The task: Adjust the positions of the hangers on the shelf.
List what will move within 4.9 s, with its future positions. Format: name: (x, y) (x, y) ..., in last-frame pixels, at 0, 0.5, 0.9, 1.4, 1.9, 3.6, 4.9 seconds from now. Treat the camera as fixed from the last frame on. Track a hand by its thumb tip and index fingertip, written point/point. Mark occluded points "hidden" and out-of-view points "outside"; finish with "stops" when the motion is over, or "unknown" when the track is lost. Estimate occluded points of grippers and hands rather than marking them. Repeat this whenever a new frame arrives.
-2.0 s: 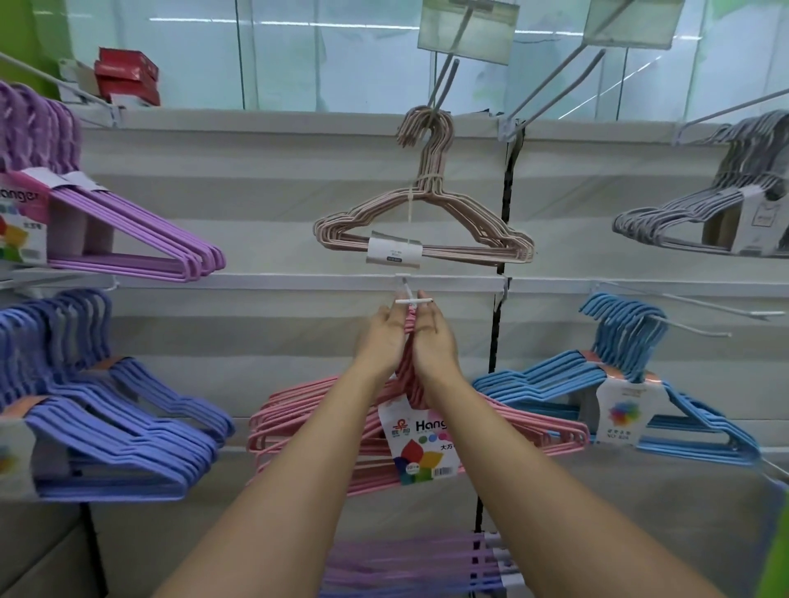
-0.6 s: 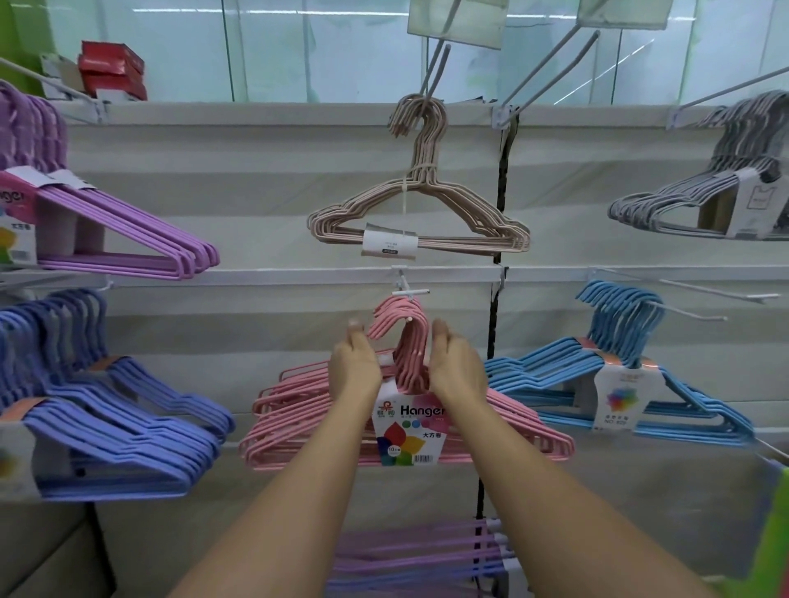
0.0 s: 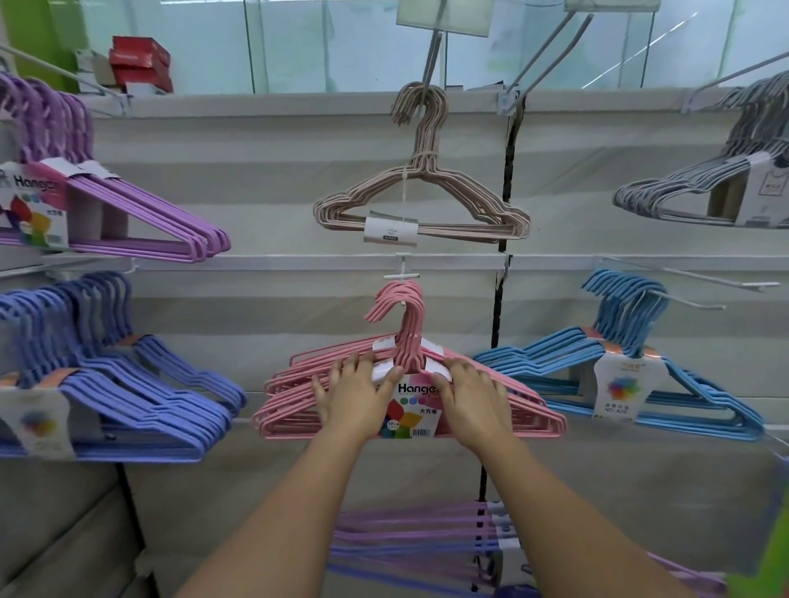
pink hanger bunch: (411, 388) (408, 390) (417, 381) (424, 370) stops
periwinkle blue hanger bunch: (84, 382) (84, 382) (84, 382) (84, 382) (86, 394) (121, 399) (130, 375)
purple hanger bunch: (71, 203) (71, 203) (71, 203) (71, 203) (71, 203) (71, 203) (129, 211)
left hand: (400, 363)/(370, 346) (375, 373)/(357, 349) (268, 409)/(263, 386) (34, 437)/(33, 417) (27, 402)/outside (47, 262)/(113, 287) outside/(30, 165)
right hand: (434, 369)/(445, 356) (431, 374)/(447, 352) (362, 397)/(376, 383) (130, 427)/(163, 424) (90, 403)/(138, 374) (108, 272)/(116, 293) (42, 167)/(108, 169)

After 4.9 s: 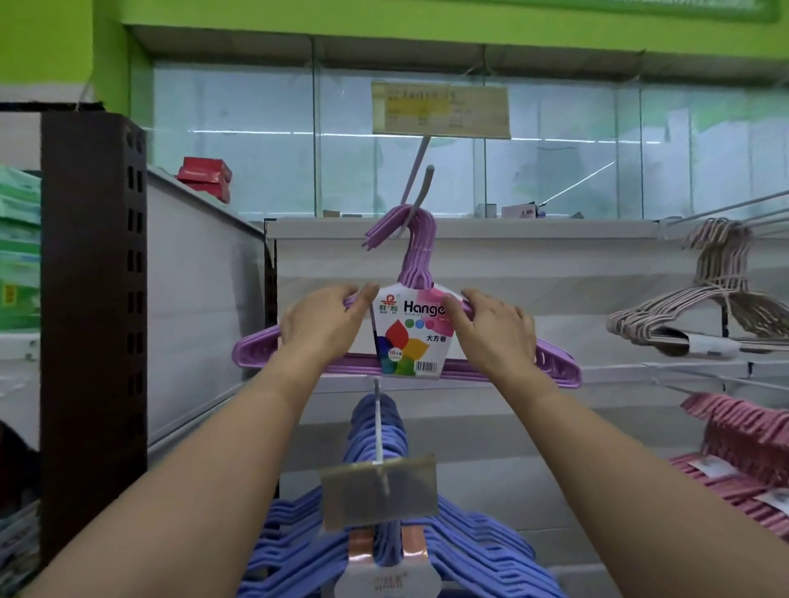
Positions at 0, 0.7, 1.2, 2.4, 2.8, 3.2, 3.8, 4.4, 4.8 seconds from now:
beige hanger bunch: (713, 308) (713, 308) (713, 308) (713, 308) (713, 308) (697, 316) (675, 317) (675, 315) (725, 316)
left hand: (374, 282)/(360, 287) (392, 291)/(370, 296) (318, 329)/(326, 308) (727, 399)/(701, 383) (660, 338)/(615, 318) (664, 319)/(593, 301) (648, 323)/(631, 325) (701, 310)/(656, 307) outside
right hand: (444, 293)/(458, 291) (441, 279)/(454, 285) (486, 305)/(496, 294) outside outside outside outside outside outside

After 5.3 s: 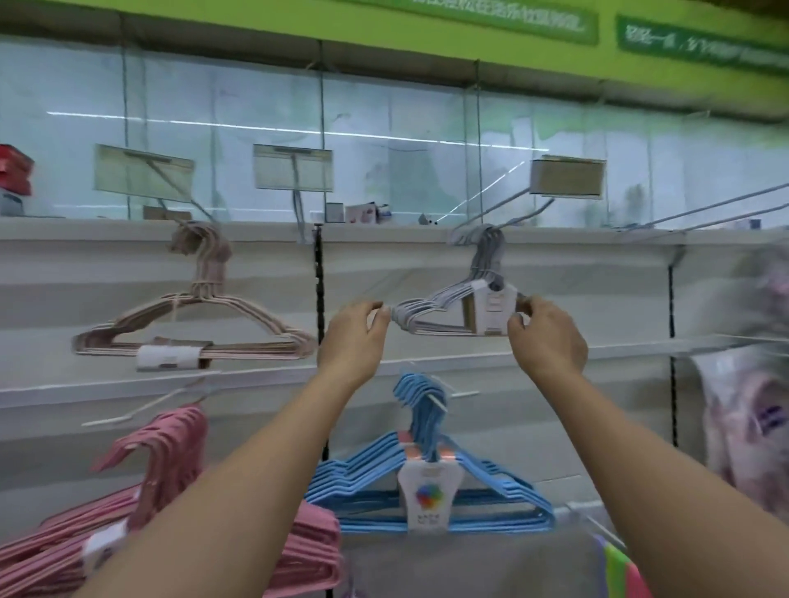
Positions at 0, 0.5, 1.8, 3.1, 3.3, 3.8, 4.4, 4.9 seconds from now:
gray hanger bunch: (481, 306) (485, 308) (473, 335) hidden hidden hidden hidden hidden
left hand: (383, 303)/(380, 301) (425, 298)/(415, 300) (326, 560)/(337, 572) outside outside outside outside outside
right hand: (520, 307)/(525, 304) (521, 298)/(525, 300) outside/(460, 568) outside outside outside outside outside

